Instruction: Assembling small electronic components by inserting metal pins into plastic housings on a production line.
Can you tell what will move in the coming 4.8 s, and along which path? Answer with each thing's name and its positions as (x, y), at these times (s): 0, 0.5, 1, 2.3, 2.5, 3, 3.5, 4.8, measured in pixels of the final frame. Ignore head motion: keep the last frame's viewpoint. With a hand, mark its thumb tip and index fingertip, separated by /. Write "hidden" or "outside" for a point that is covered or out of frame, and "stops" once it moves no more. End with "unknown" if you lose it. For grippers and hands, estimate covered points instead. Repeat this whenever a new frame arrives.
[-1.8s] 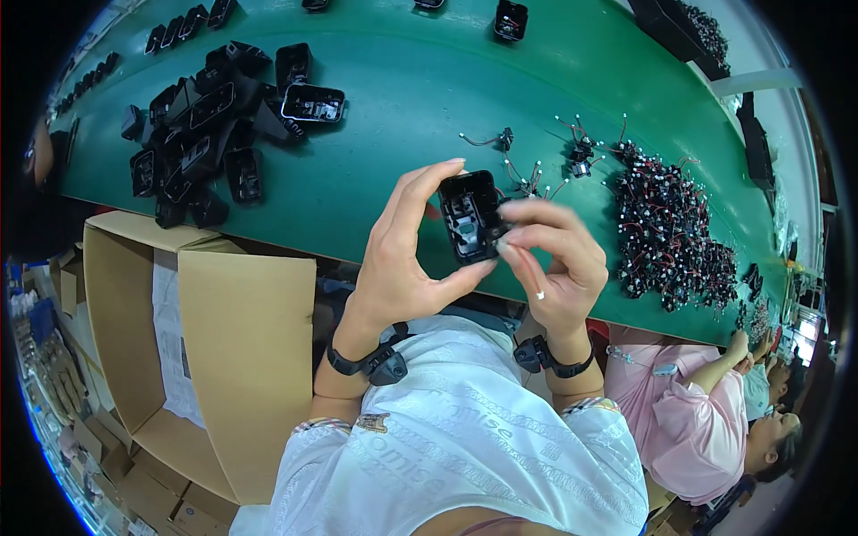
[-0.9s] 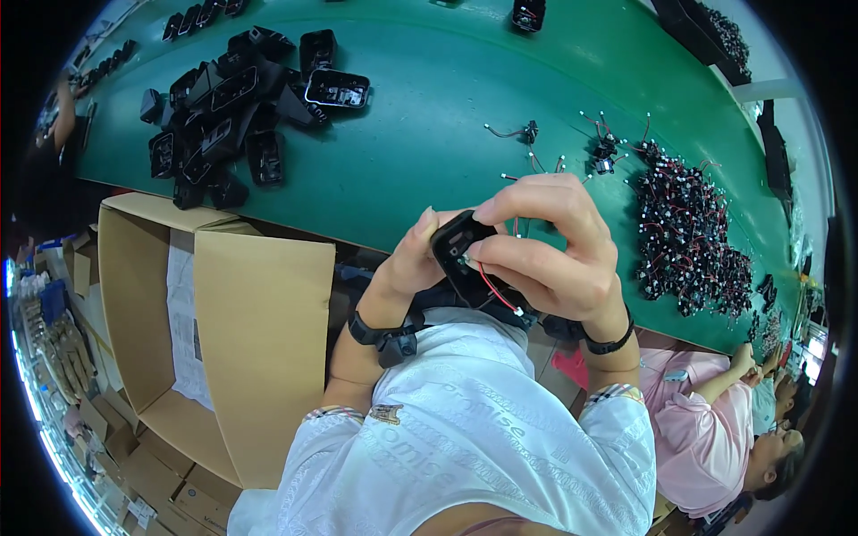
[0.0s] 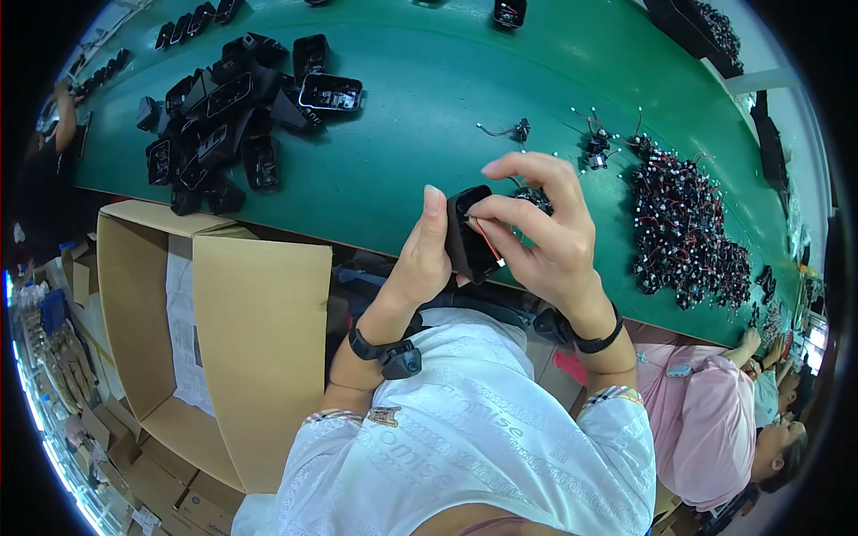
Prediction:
black plastic housing: (473, 234) (486, 183) (500, 183) (548, 1) outside stops
black plastic housing: (330, 92) (330, 92) (330, 92) (330, 92) (339, 93) (446, 158) (483, 187) hidden
small circuit board with red wire: (520, 130) (520, 130) (520, 130) (520, 130) (520, 130) (528, 125) (520, 204) (496, 232)
left hand: (415, 186)/(489, 221) (502, 224)/(484, 152) (512, 224)/(502, 150) (350, 103)/(313, 77) (365, 116)/(330, 84) (462, 178)/(451, 135) (492, 236)/(463, 130) unknown
right hand: (481, 222)/(483, 210) (539, 239)/(498, 198) (528, 219)/(506, 207) (541, 40)/(547, 34) (553, 43)/(562, 31) (538, 131)/(522, 122) (528, 217)/(524, 190) (495, 235)/(500, 226)

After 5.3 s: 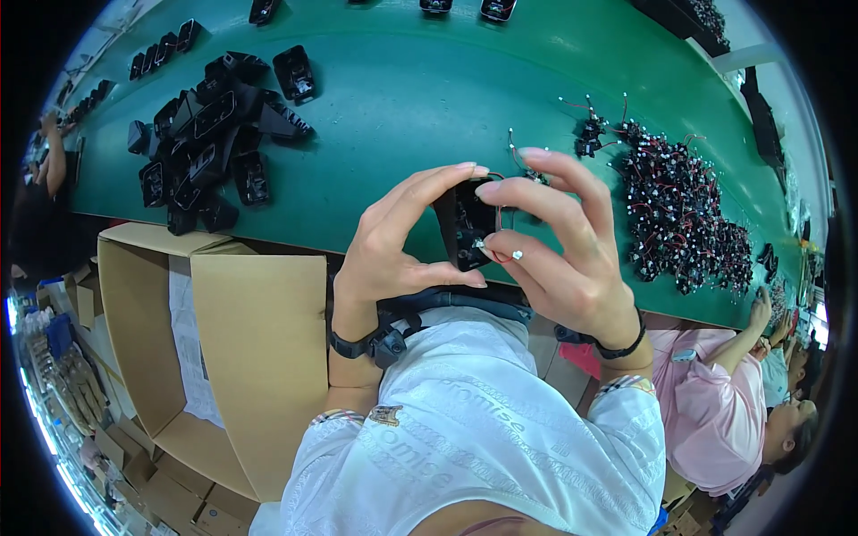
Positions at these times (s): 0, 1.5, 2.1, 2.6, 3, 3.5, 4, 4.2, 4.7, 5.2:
black plastic housing: (469, 222) (474, 203) (548, 3) (527, 10) (545, 17) (529, 10) stops
black plastic housing: (294, 74) (294, 74) (294, 74) (306, 63) (322, 64) (377, 81) (427, 132) (437, 152) (485, 165) (428, 158)
left hand: (486, 281)/(470, 165) (504, 229)/(495, 150) (339, 80)/(297, 60) (349, 84)/(308, 68) (364, 88)/(333, 72) (393, 117)/(372, 63) (446, 152)/(423, 109) (459, 177)/(433, 133) (503, 193)/(503, 139) (424, 187)/(441, 164)
right hand: (504, 246)/(508, 240) (527, 227)/(492, 206) (551, 27)/(562, 17) (511, 31)/(530, 19) (525, 38)/(545, 27) (528, 172)/(541, 157) (545, 146)/(541, 133) (554, 137)/(552, 127) (540, 144)/(542, 129) (543, 175)/(544, 155)

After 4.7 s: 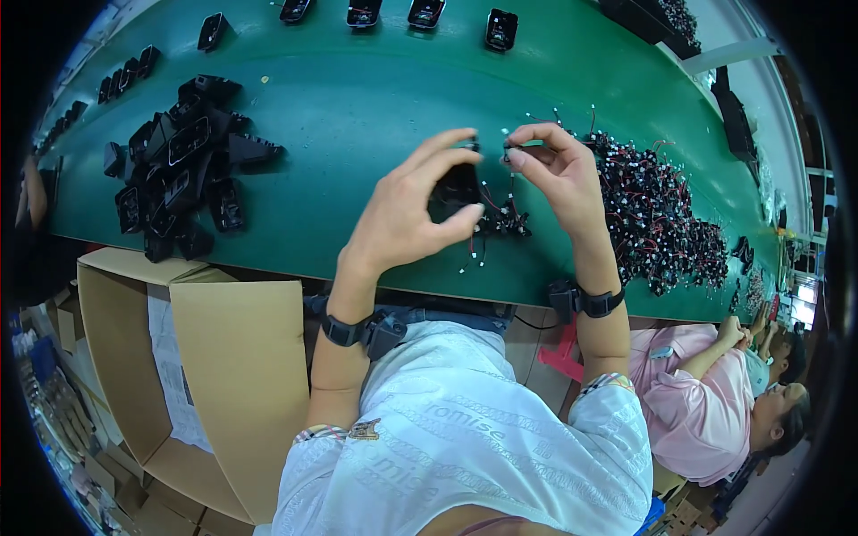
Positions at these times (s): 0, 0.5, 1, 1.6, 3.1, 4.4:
black plastic housing: (456, 185) (401, 179) (430, 219) (441, 235) (473, 253) (527, 29)
small circuit board with red wire: (509, 153) (507, 180) (455, 232) (448, 241) hidden hidden
left hand: (474, 211)/(474, 157) (397, 207)/(413, 184) (461, 261)/(435, 190) (467, 271)/(442, 188) (480, 282)/(478, 219) (295, 145)/(261, 128)
right hand: (510, 161)/(512, 145) (513, 192)/(514, 172) (469, 237)/(471, 229) (474, 250)/(473, 251) (467, 270)/(467, 256) (508, 41)/(532, 38)

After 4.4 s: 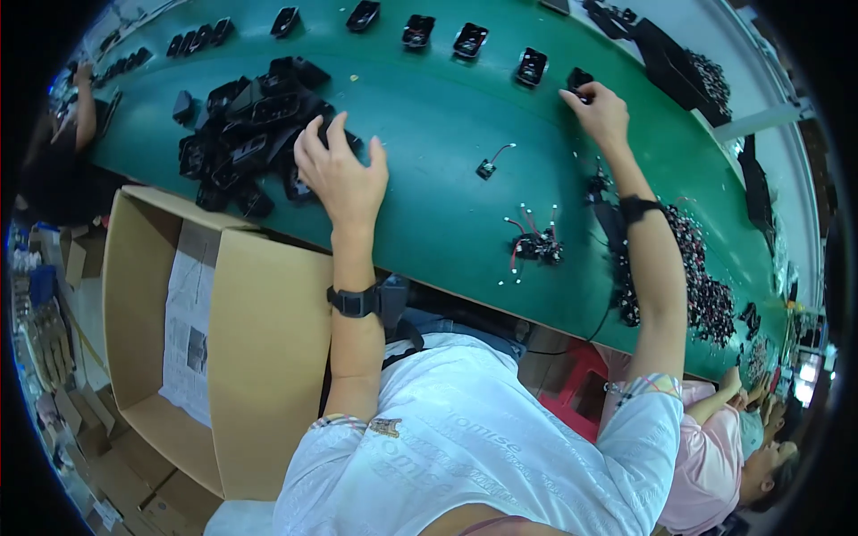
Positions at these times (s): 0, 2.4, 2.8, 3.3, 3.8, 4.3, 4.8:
black plastic housing: (581, 84) (555, 84) stops
black plastic housing: (341, 138) (506, 248) (511, 256) (507, 248) (515, 258) (521, 238) (539, 165)
small circuit board with red wire: (485, 169) (496, 269) (501, 278) (497, 284) hidden hidden hidden
left hand: (371, 142)/(344, 118) (513, 312)/(508, 208) (510, 329)/(514, 219) (512, 305)/(506, 205) (517, 319)/(520, 222) (526, 276)/(520, 197) (506, 219)/(462, 143)
right hand: (563, 92)/(583, 93) (515, 280)/(514, 263) (520, 288)/(520, 274) (512, 289)/(520, 279) (504, 287)/(511, 278) (530, 281)/(512, 248) (570, 183)/(551, 175)

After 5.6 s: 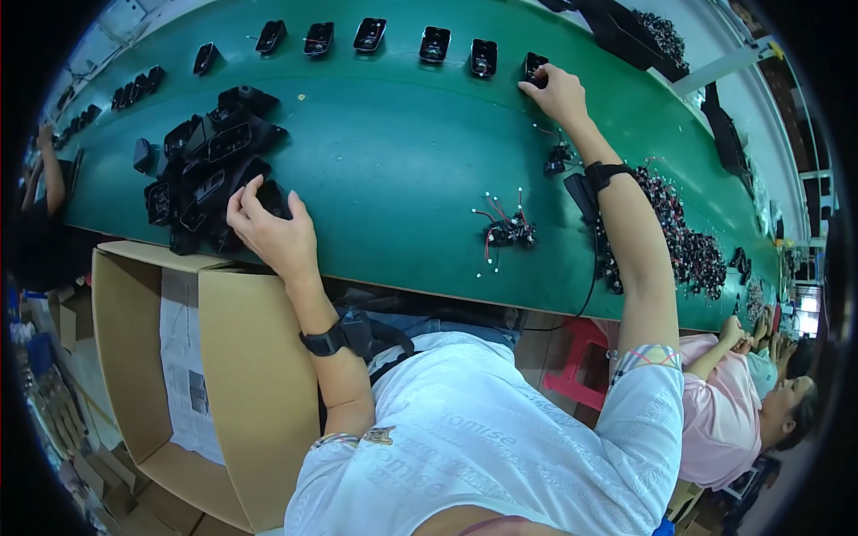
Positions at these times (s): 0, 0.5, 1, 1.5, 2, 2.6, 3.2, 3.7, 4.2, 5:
black plastic housing: (268, 201) (395, 198) (422, 207) (427, 209) (490, 248) (489, 250) (479, 244) (481, 244) (478, 245) (484, 248)
small circuit board with red wire: hidden hidden (532, 236) (544, 237) (530, 252) (495, 271) (494, 264) (479, 252) (477, 271) hidden
left hand: (293, 195)/(261, 178) (410, 220)/(385, 164) (443, 231)/(408, 172) (445, 236)/(411, 172) (491, 288)/(481, 200) (491, 296)/(484, 202) (493, 280)/(476, 198) (492, 275)/(477, 202) (494, 277)/(469, 198) (495, 284)/(483, 208)
right hand: (519, 85)/(538, 78) (529, 204)/(535, 195) (538, 233)/(539, 220) (541, 244)/(549, 234) (534, 260)/(545, 248) (506, 277)/(512, 264) (498, 266)/(509, 260) (487, 267)/(499, 259) (485, 276)/(494, 260) (490, 280)/(488, 259)

